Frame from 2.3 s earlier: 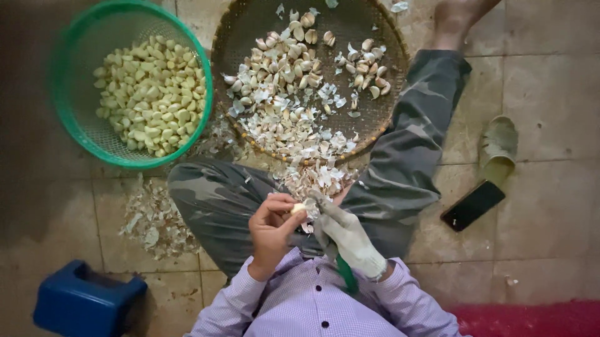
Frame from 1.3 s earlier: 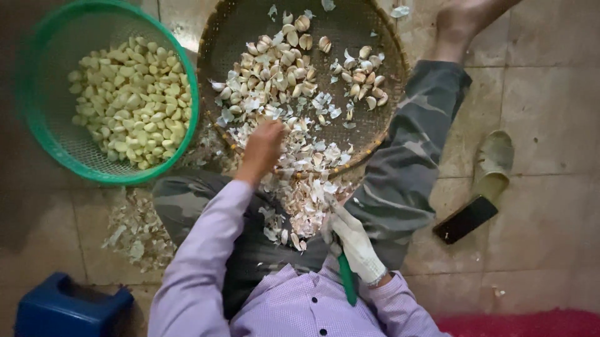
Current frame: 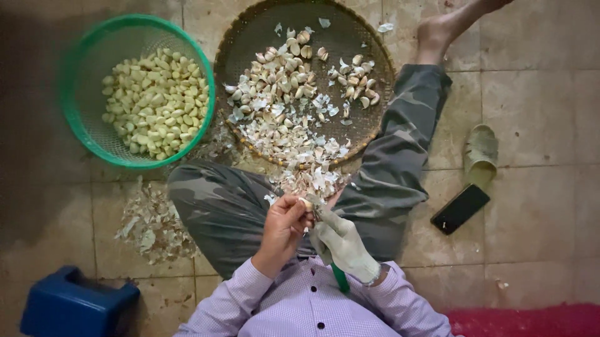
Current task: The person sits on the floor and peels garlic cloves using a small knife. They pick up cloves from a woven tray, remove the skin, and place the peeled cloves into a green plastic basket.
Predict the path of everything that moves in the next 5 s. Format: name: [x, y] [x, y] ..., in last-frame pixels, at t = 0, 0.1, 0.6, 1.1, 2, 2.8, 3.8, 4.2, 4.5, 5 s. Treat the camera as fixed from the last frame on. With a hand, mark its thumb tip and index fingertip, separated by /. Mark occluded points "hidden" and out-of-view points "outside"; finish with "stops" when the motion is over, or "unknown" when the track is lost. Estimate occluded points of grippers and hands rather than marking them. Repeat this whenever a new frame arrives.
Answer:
small green-handled knife: [333, 260] [330, 259] [331, 255] [347, 250] [340, 258] [334, 265] [333, 263] [340, 253] [333, 258] [336, 252]
garlic clove: [306, 204] [304, 205] [305, 202] [289, 191] [305, 215] [294, 214] [296, 213] [283, 201] [292, 208] [298, 214]
left hand: [303, 205]/[298, 205] [303, 207]/[297, 205] [314, 208]/[307, 196] [290, 193]/[291, 182] [305, 223]/[301, 214] [296, 223]/[290, 208] [296, 214]/[295, 202] [279, 201]/[280, 195] [286, 205]/[288, 202] [294, 211]/[297, 208]
right hand: [317, 224]/[307, 201] [317, 224]/[312, 232] [320, 211]/[318, 232] [339, 214]/[334, 185] [320, 217]/[317, 241] [310, 242]/[299, 217] [312, 228]/[298, 219] [330, 220]/[316, 202] [304, 233]/[299, 210] [314, 232]/[307, 208]

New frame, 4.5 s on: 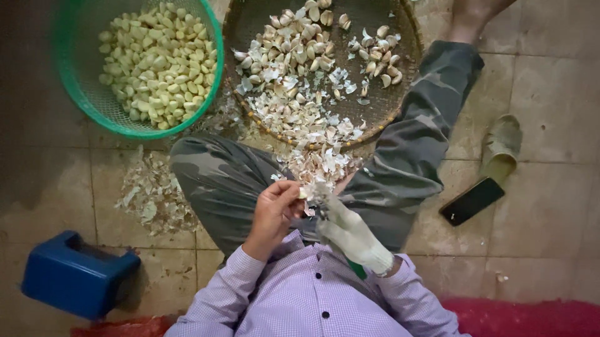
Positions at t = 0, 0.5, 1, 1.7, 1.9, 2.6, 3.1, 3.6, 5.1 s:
small green-handled knife: [345, 250] [349, 244] [350, 235] [349, 216] [349, 207] [347, 231] [343, 254] stops
garlic clove: hidden hidden hidden hidden hidden [317, 177] [320, 200] [320, 206] [311, 196]
left hand: [297, 189]/[299, 186] [305, 197]/[308, 192] [301, 195]/[300, 189] [296, 106]/[300, 104] [302, 104]/[301, 99] [320, 182]/[318, 175] [319, 207]/[318, 200] [321, 211]/[318, 205] [315, 201]/[312, 191]
right hand: [316, 222]/[312, 197] [327, 221]/[321, 195] [333, 202]/[322, 189] [338, 185]/[335, 168] [337, 175]/[333, 185] [333, 193]/[322, 187] [326, 217]/[315, 214] [328, 214]/[329, 234] [323, 220]/[318, 189]

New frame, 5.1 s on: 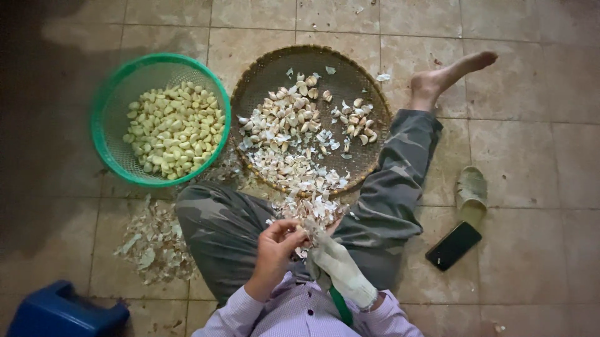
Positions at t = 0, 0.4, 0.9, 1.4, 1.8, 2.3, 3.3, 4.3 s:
small green-handled knife: [330, 284] [329, 284] [333, 281] [342, 278] [336, 287] stops
left hand: [304, 234]/[301, 226] [300, 231]/[297, 228] [305, 238]/[303, 234] [307, 243]/[305, 231] [309, 247]/[300, 240] [304, 240]/[303, 233] [299, 241]/[293, 231] [303, 246]/[295, 234]
right hand: [311, 249]/[306, 224] [310, 255]/[300, 252] [316, 242]/[319, 262] [326, 242]/[323, 217] [313, 252]/[306, 259] [319, 249]/[317, 264] [312, 258]/[303, 226] [317, 248]/[311, 254]

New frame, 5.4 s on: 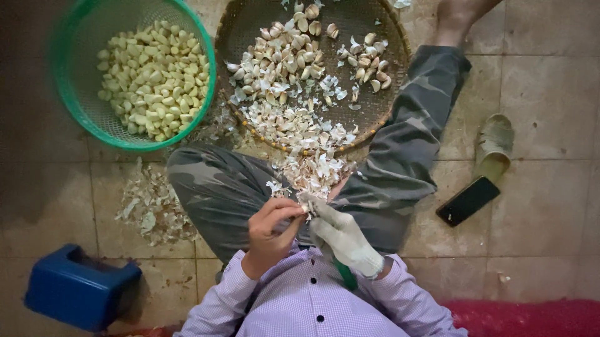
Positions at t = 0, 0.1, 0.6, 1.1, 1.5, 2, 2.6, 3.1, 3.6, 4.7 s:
small green-handled knife: [336, 257] [338, 254] [337, 252] [334, 253] [335, 254] [334, 253] [348, 228] [360, 212] [361, 211] [343, 255]
garlic clove: [304, 208] [300, 206] [292, 198] [302, 200] [303, 205] [302, 209] hidden hidden hidden hidden
left hand: [306, 213]/[304, 211] [303, 213]/[296, 206] [292, 201]/[291, 190] [299, 204]/[298, 200] [303, 208]/[296, 206] [303, 211]/[300, 208] [180, 119]/[156, 120] [369, 100]/[366, 92] [358, 100]/[360, 93] [298, 192]/[304, 184]
right hand: [313, 222]/[299, 209] [318, 216]/[307, 210] [322, 218]/[307, 212] [304, 230]/[296, 206] [302, 233]/[297, 215] [315, 223]/[303, 210] [335, 192]/[331, 174] [349, 180]/[339, 189] [352, 179]/[339, 169] [337, 222]/[323, 196]

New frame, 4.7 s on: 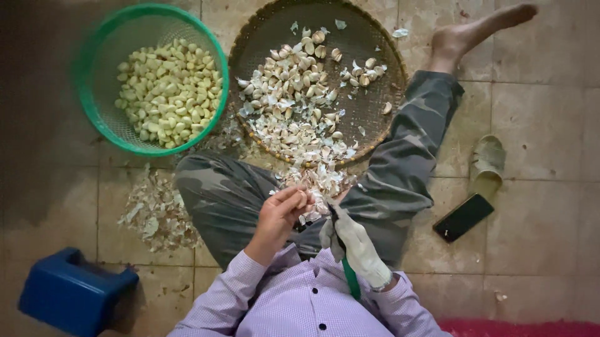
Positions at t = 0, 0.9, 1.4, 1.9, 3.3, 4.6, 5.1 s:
small green-handled knife: [343, 255] [329, 260] [347, 249] [340, 255] [359, 250] [349, 254] [336, 261]
garlic clove: [305, 197] [303, 212] [317, 238] [303, 213] stops
left hand: [301, 195]/[307, 188] [302, 215]/[299, 211] [316, 239]/[321, 224] [305, 218]/[300, 210] [296, 218]/[299, 207] [300, 216]/[301, 197] [309, 221]/[302, 206]
right hand: [339, 221]/[325, 198] [312, 232]/[305, 207] [337, 208]/[332, 231] [330, 229]/[323, 200] [353, 214]/[343, 196] [339, 220]/[333, 199] [311, 239]/[307, 215]

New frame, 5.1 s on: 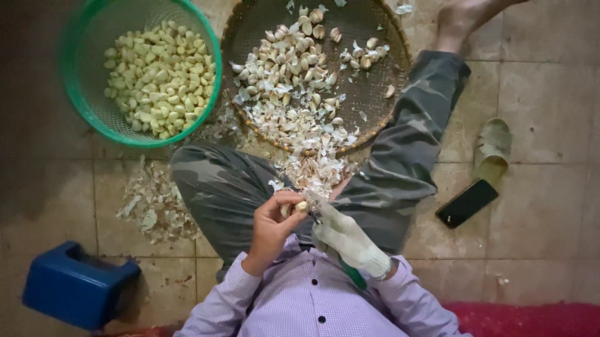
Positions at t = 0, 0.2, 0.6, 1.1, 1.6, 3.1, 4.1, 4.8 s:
garlic clove: hidden hidden hidden [179, 145] [279, 180] [302, 196] [292, 195] [301, 210]
left hand: [308, 213]/[301, 198] [305, 214]/[297, 203] [298, 205]/[293, 196] [170, 129]/[173, 129] [277, 180]/[282, 171] [303, 203]/[295, 188] [292, 201]/[293, 188] [300, 213]/[299, 207]
right hand: [311, 231]/[306, 206] [310, 229]/[306, 221] [311, 227]/[305, 198] [318, 209]/[320, 220] [318, 214]/[309, 190] [328, 209]/[315, 205] [329, 212]/[320, 188] [314, 222]/[301, 211]

